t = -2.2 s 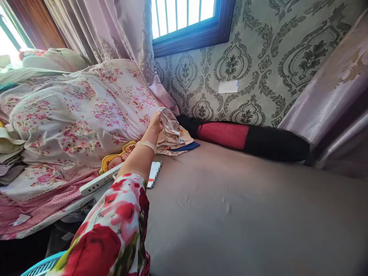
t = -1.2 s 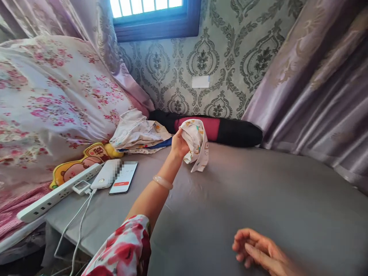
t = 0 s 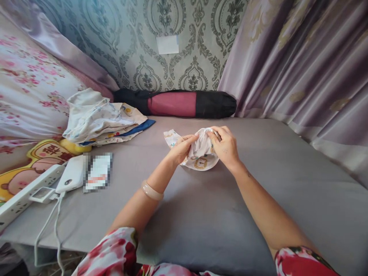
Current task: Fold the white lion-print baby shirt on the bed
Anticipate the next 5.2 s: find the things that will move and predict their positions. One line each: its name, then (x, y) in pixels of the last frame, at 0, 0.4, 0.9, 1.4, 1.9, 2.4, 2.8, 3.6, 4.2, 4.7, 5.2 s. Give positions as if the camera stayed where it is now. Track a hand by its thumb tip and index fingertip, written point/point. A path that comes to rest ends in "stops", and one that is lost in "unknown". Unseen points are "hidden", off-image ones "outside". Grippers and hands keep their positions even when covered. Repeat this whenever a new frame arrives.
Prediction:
white lion-print baby shirt: (200, 150) (202, 147) (204, 145) (209, 140) (215, 137) (222, 121) (224, 128) (221, 126) (218, 126) (225, 158) (209, 165)
left hand: (201, 134)/(201, 141) (195, 147)/(191, 145) (195, 139)/(194, 141) (183, 107)/(179, 121) (181, 90)/(176, 94) (197, 90)/(189, 93) (200, 91)/(192, 92) (192, 88)/(190, 92) (183, 88)/(182, 89) (165, 96)/(161, 101) (185, 126)/(183, 128)
right hand: (209, 132)/(208, 130) (218, 125)/(217, 125) (221, 128)/(219, 129) (246, 131)/(237, 128) (283, 99)/(277, 100) (273, 96)/(268, 98) (275, 95)/(270, 97) (266, 90)/(262, 96) (275, 93)/(266, 96) (338, 117)/(310, 112) (247, 134)/(242, 136)

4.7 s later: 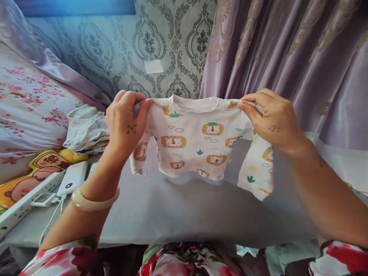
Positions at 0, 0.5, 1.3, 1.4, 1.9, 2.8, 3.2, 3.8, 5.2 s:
white lion-print baby shirt: (194, 139) (194, 157) (195, 163) (195, 162) (192, 157) (192, 159) (192, 159) stops
left hand: (150, 101)/(148, 104) (171, 126)/(170, 129) (176, 134)/(174, 135) (176, 133)/(174, 135) (176, 131)/(174, 133) (178, 135)/(178, 136) (174, 134)/(171, 139) (160, 153)/(157, 155) (145, 146)/(145, 146)
right hand: (241, 104)/(235, 104) (218, 127)/(216, 130) (211, 135)/(210, 136) (210, 136)/(209, 136) (206, 133)/(206, 134) (199, 136)/(200, 136) (205, 134)/(205, 133) (226, 157)/(227, 161) (232, 168)/(227, 170)

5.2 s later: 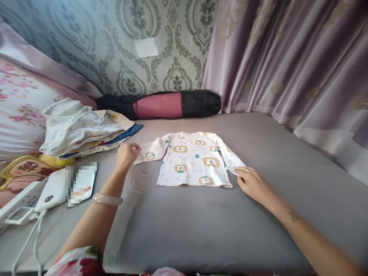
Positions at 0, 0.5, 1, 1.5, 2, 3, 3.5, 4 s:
left hand: (138, 148)/(139, 148) (129, 134)/(129, 133) (141, 139)/(134, 134) (205, 144)/(209, 142) (215, 146)/(213, 139) (215, 146)/(211, 141) (234, 191)/(229, 178) (226, 184)/(225, 186)
right hand: (240, 175)/(234, 177) (238, 174)/(233, 176) (241, 176)/(233, 171) (251, 157)/(247, 157) (266, 130)/(263, 129) (258, 137)/(259, 138) (222, 148)/(218, 147) (223, 148)/(219, 148)

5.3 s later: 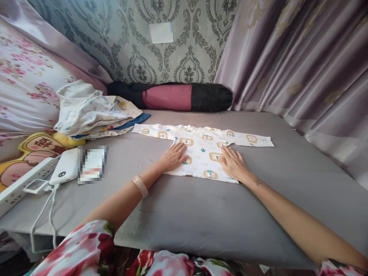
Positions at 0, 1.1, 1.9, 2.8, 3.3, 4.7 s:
left hand: (187, 156)/(187, 147) (165, 135)/(168, 135) (195, 135)/(191, 129) (197, 137)/(198, 132) (204, 137)/(200, 136) (226, 142)/(223, 134)
right hand: (221, 157)/(220, 148) (168, 169)/(167, 172) (201, 138)/(203, 133) (225, 138)/(228, 134) (257, 142)/(256, 139) (271, 131)/(274, 127)

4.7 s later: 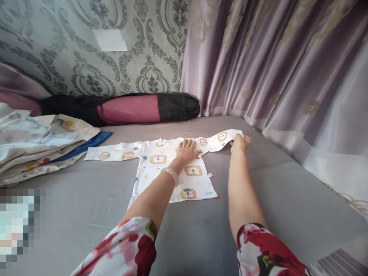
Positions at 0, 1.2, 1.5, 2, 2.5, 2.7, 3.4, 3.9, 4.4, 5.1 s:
left hand: (200, 150)/(196, 143) (203, 151)/(195, 138) (163, 149)/(162, 142) (155, 153)/(157, 144) (154, 155)/(154, 139) (153, 156)/(154, 139) (157, 150)/(158, 150) (159, 151)/(158, 149) (159, 151)/(158, 149) (158, 151)/(159, 147)
right hand: (236, 134)/(238, 130) (218, 118)/(221, 120) (206, 124)/(211, 122) (185, 134)/(187, 131) (163, 141)/(163, 138) (160, 147)/(157, 142) (168, 149)/(172, 142) (181, 146)/(186, 139) (192, 144)/(195, 138) (174, 147)/(180, 140)

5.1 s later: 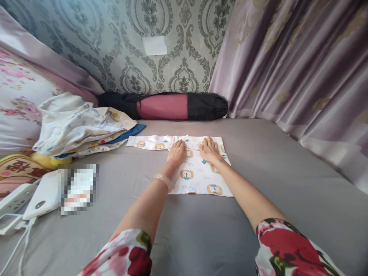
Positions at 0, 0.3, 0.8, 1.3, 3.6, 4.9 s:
left hand: (185, 147)/(186, 143) (182, 149)/(185, 143) (175, 145)/(177, 138) (146, 141)/(146, 135) (159, 119)/(157, 118) (184, 149)/(183, 138)
right hand: (200, 145)/(205, 139) (187, 147)/(188, 140) (176, 149)/(176, 139) (172, 143)/(173, 138) (201, 133)/(190, 134) (197, 143)/(198, 139)

